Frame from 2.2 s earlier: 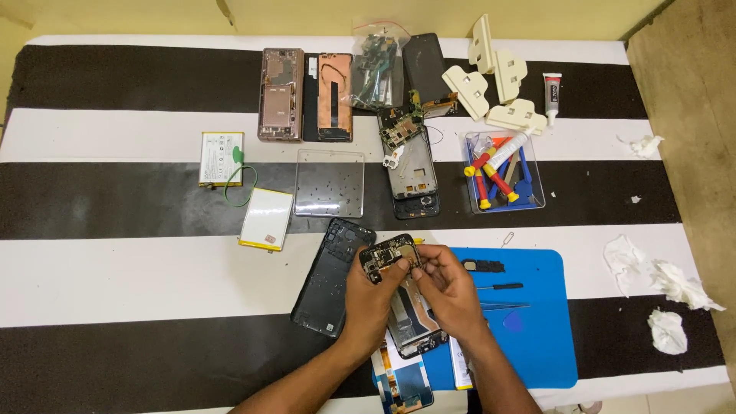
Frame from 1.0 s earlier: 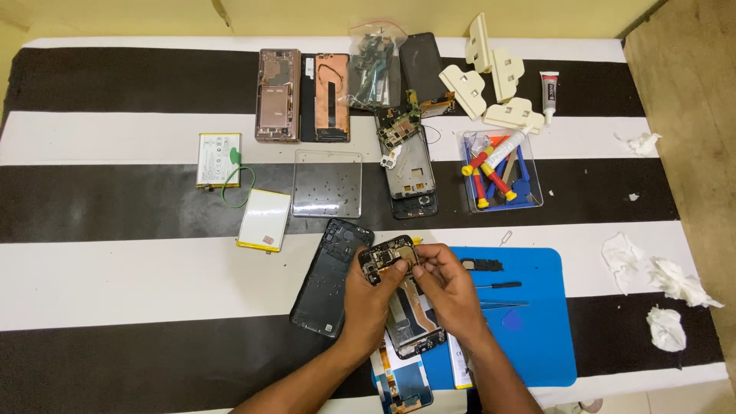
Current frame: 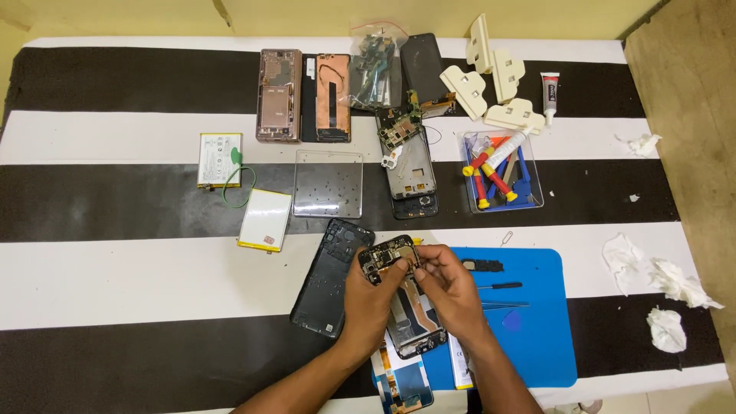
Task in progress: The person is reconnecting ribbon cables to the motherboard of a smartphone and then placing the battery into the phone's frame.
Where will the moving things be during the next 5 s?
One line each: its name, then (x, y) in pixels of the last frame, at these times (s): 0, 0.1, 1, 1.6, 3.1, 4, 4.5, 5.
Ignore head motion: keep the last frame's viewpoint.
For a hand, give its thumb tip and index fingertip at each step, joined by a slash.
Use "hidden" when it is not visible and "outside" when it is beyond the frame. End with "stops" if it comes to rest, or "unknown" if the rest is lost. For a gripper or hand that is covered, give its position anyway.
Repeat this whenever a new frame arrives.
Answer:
left hand: (403, 262)/(393, 251) (405, 261)/(393, 251) (406, 262)/(394, 255) (407, 263)/(394, 258) (412, 265)/(403, 251) (404, 268)/(408, 247) (394, 258)/(412, 260) (393, 254)/(414, 252)
right hand: (417, 272)/(413, 251) (417, 271)/(413, 252) (415, 270)/(411, 253) (417, 272)/(413, 257) (425, 268)/(417, 250) (427, 266)/(418, 252) (441, 256)/(433, 246) (439, 259)/(430, 250)

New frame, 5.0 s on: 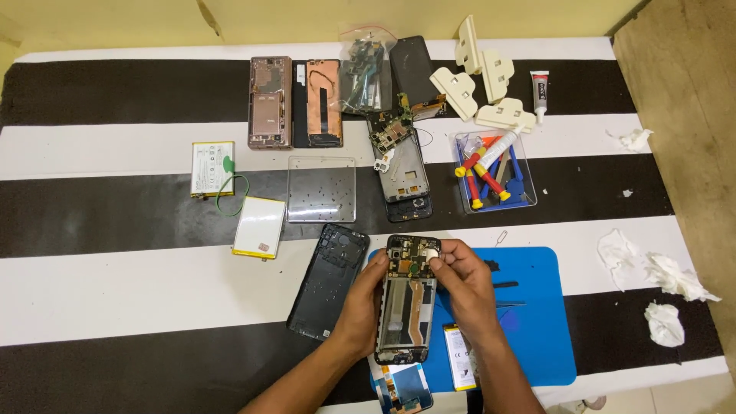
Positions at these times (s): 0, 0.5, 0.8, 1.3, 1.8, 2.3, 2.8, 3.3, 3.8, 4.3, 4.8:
opened smartphone frame with motherboard: (408, 300) (408, 299) (407, 300) (395, 295) (388, 291) (386, 290) (388, 289) (390, 292) (385, 288) stops
left hand: (386, 256)/(408, 254) (382, 255)/(409, 253) (380, 253)/(414, 256) (357, 243)/(415, 245) (343, 245)/(404, 237) (345, 246)/(403, 237) (351, 247)/(407, 240) (353, 243)/(411, 243) (347, 235)/(410, 244) (337, 234)/(401, 237) (346, 234)/(411, 242)
right hand: (433, 259)/(424, 251) (433, 258)/(430, 256) (431, 260)/(431, 256) (465, 242)/(452, 233) (371, 333)/(387, 315) (378, 328)/(386, 336) (382, 325)/(385, 325) (394, 320)/(397, 315) (394, 318)/(400, 320) (384, 319)/(391, 324) (379, 327)/(388, 330)

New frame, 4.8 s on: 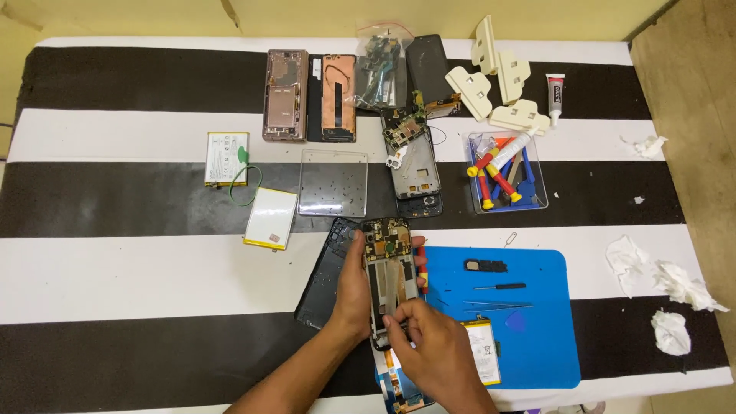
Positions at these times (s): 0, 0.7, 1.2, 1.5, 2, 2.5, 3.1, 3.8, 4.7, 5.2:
left hand: (358, 230)/(422, 241) (369, 228)/(426, 239) (397, 278)/(424, 241) (402, 278)/(426, 239) (396, 276)/(420, 235) (398, 282)/(425, 239) (401, 285)/(428, 242) (404, 280)/(431, 238) (396, 282)/(424, 237) (400, 275)/(407, 232)
right hand: (387, 324)/(395, 327) (401, 320)/(409, 321) (407, 316)/(413, 315) (407, 315)/(413, 314) (430, 304)/(424, 303) (467, 276)/(458, 278) (455, 284)/(449, 290) (448, 284)/(444, 294) (448, 279)/(442, 273) (430, 230)/(434, 250)

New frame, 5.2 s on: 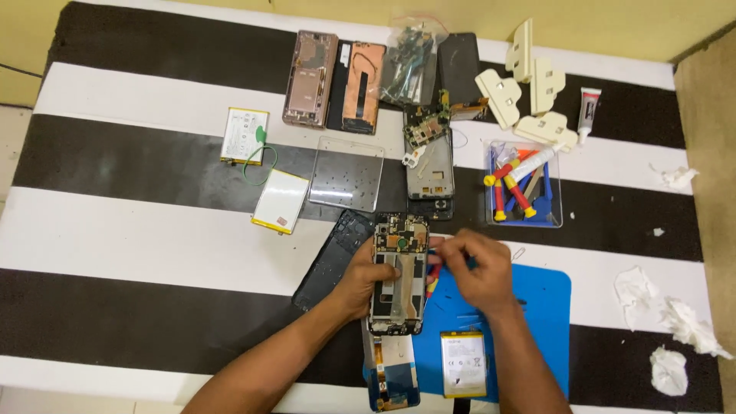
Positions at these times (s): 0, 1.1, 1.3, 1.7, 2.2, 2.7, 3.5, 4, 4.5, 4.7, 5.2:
opened smartphone frame with motherboard: (399, 274) (402, 276) (397, 267) (376, 245) (369, 237) (373, 244) (373, 244) (387, 262) (378, 252) (380, 253) (382, 258)
display panel with orange ribbon cable: (391, 354) (391, 354) (391, 354) (391, 354) (391, 354) (391, 354) (391, 354) (391, 354) (390, 337) (389, 336) (397, 332)
blue silicone work mat: (481, 330) (481, 330) (481, 330) (481, 330) (481, 326) (478, 315) (477, 305) stops
left hand: (401, 278)/(414, 237) (416, 275)/(424, 238) (412, 263)/(419, 226) (384, 243)/(393, 200) (380, 235)/(387, 197) (387, 242)/(391, 205) (378, 241)/(392, 198) (392, 257)/(407, 215) (384, 245)/(393, 203) (384, 249)/(391, 206) (385, 253)/(387, 210)
right hand: (438, 239)/(439, 259) (428, 256)/(439, 280) (442, 246)/(454, 274) (481, 257)/(473, 248) (466, 262)/(463, 260) (463, 249)/(462, 251) (401, 322)/(408, 315) (408, 339)/(417, 321) (373, 384)/(409, 341) (366, 397)/(412, 331) (384, 388)/(434, 325)

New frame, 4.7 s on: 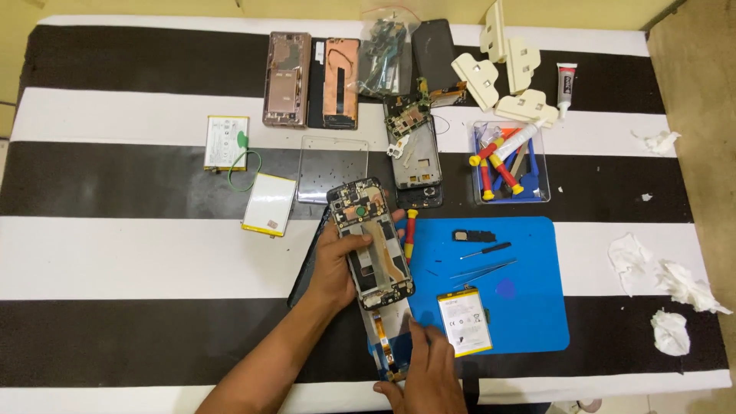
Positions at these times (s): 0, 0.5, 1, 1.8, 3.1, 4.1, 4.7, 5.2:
opened smartphone frame with motherboard: (370, 243) (373, 248) (373, 248) (381, 261) (393, 268) stops
display panel with orange ribbon cable: (389, 324) (396, 321) (396, 319) (414, 324) (407, 321) (411, 331) stops
left hand: (373, 238)/(377, 195) (375, 242)/(373, 200) (372, 241)/(373, 203) (366, 240)/(370, 220) (381, 243)/(380, 214) (375, 239)/(390, 221) (373, 233)/(405, 219) (373, 234)/(384, 226)
right hand: (374, 388)/(413, 318) (391, 377)/(434, 310) (399, 363)/(434, 295) (417, 348)/(423, 304) (423, 311)/(420, 289) (399, 325)/(405, 281) (413, 325)/(409, 288) (400, 318)/(408, 272)

